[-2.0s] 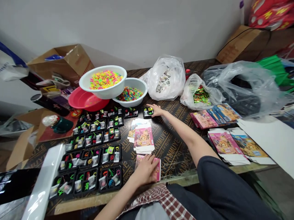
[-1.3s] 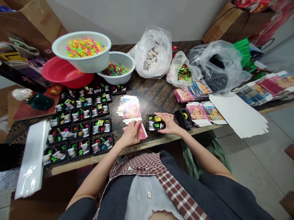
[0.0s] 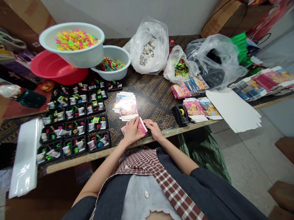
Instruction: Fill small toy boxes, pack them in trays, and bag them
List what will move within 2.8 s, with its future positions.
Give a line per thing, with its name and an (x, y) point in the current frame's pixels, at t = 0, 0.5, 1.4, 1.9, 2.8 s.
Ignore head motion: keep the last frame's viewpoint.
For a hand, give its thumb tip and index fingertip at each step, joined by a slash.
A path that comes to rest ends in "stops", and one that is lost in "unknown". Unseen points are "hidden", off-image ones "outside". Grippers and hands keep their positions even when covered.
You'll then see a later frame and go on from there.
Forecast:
pink printed toy box: (135, 128) (142, 129) (143, 132) (145, 131) (148, 122)
left hand: (144, 133)/(140, 116) (137, 123)/(137, 121) (140, 126)/(139, 127) (141, 128)/(140, 131) (147, 122)/(156, 119)
right hand: (145, 121)/(141, 121) (141, 119)/(143, 117) (145, 124)/(146, 124) (147, 128)/(146, 126) (189, 118)/(189, 120)

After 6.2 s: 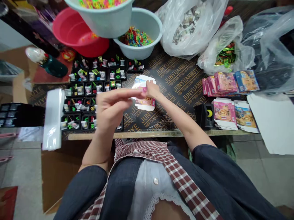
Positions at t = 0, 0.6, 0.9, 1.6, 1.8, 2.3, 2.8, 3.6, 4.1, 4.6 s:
pink printed toy box: (146, 97) (151, 112) (161, 114) (160, 120) (161, 120) (162, 122) (166, 120) (172, 121) (173, 121) (173, 123)
right hand: (141, 97)/(146, 85) (158, 114)/(162, 95) (163, 115)/(160, 113) (168, 113)/(166, 113) (171, 111)/(167, 113) (167, 115)/(166, 116) (189, 120)/(192, 113) (216, 129)/(214, 131) (213, 129)/(212, 133) (179, 126)/(171, 123)

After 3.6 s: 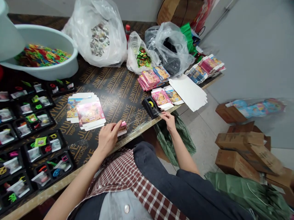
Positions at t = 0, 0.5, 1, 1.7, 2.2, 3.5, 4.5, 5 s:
pink printed toy box: (120, 128) (121, 128) (119, 130) (120, 129) (100, 135) (91, 140) (102, 135) (108, 137)
black plastic tray of small toys: (61, 87) (61, 87) (61, 87) (61, 87) (61, 87) (92, 103) (113, 124) (111, 128)
left hand: (116, 128)/(122, 122) (118, 128)/(122, 124) (115, 130)/(119, 126) (119, 127)/(122, 126) (89, 146)/(100, 142) (99, 143)/(98, 123) (112, 138)/(105, 120) (113, 139)/(111, 121)
right hand: (160, 114)/(161, 117) (160, 116)/(161, 118) (126, 131)/(121, 131) (128, 118)/(130, 126) (75, 99)/(74, 85) (100, 111)/(85, 91) (117, 125)/(116, 113) (116, 118)/(112, 118)

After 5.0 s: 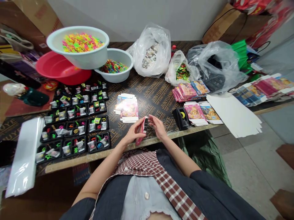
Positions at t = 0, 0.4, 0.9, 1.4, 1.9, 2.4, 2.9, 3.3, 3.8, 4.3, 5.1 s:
pink printed toy box: (142, 131) (142, 131) (142, 133) (141, 133) (149, 131) (154, 124) (156, 125) (158, 125) (154, 125) (155, 127) (156, 114)
left hand: (146, 134)/(146, 119) (137, 126)/(138, 125) (138, 128)/(137, 129) (141, 127)/(138, 128) (144, 128)/(145, 130) (146, 127)/(156, 123) (147, 124)/(154, 122) (147, 125)/(153, 123) (147, 126)/(152, 124) (151, 127)/(153, 128) (140, 117)/(136, 113)
right hand: (152, 117)/(147, 117) (145, 123)/(146, 119) (148, 124)/(148, 125) (145, 124)/(147, 125) (150, 129)/(150, 127) (187, 123)/(188, 123) (188, 127)/(189, 129) (187, 127)/(185, 128) (156, 128)/(151, 127) (158, 123)/(150, 132) (153, 118)/(155, 105)

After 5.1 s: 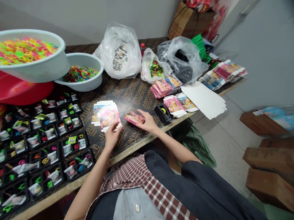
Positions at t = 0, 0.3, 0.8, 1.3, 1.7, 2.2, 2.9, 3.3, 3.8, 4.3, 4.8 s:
pink printed toy box: (135, 119) (135, 112) (159, 82) (162, 86) stops
pink printed toy box: (110, 117) (112, 117) (113, 120) (124, 132) (125, 138) (127, 130) (128, 135) (129, 139) (131, 139) (133, 132) (132, 132)
left hand: (122, 125)/(118, 120) (117, 119)/(104, 113) (111, 120)/(100, 111) (120, 129)/(119, 125) (125, 144)/(129, 133) (121, 132)/(121, 130) (119, 133)/(120, 134) (122, 138)/(123, 138) (128, 139)/(129, 139) (128, 134)/(137, 128) (131, 132)/(134, 130)
right hand: (136, 123)/(135, 108) (135, 119)/(137, 104) (153, 90)/(163, 81) (120, 127)/(124, 122) (124, 134)/(128, 125) (128, 130)/(128, 129) (132, 127)/(129, 129) (130, 132)/(129, 134) (160, 123)/(159, 118) (169, 119)/(169, 120) (171, 121)/(172, 124)

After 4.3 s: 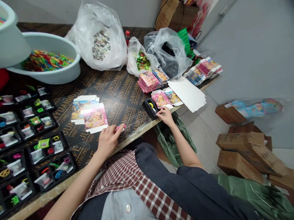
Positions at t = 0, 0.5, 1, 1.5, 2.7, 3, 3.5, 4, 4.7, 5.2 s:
pink printed toy box: (119, 129) (118, 129) (118, 130) (117, 131) (117, 129) (117, 129) (116, 130) (117, 129) (116, 129) (107, 157)
left hand: (114, 132)/(123, 124) (116, 129)/(120, 126) (113, 131)/(118, 126) (112, 132)/(114, 131) (114, 133)/(119, 126) (111, 132)/(116, 126) (112, 132)/(114, 128) (113, 132)/(118, 128) (103, 127)/(102, 122) (120, 157)/(121, 134)
right hand: (156, 113)/(156, 114) (158, 116)/(159, 118) (134, 126)/(130, 125) (121, 132)/(116, 130) (121, 134)/(116, 131) (122, 134)/(116, 131) (123, 136)/(117, 133) (123, 134)/(116, 131) (125, 130)/(124, 125) (115, 143)/(109, 150)

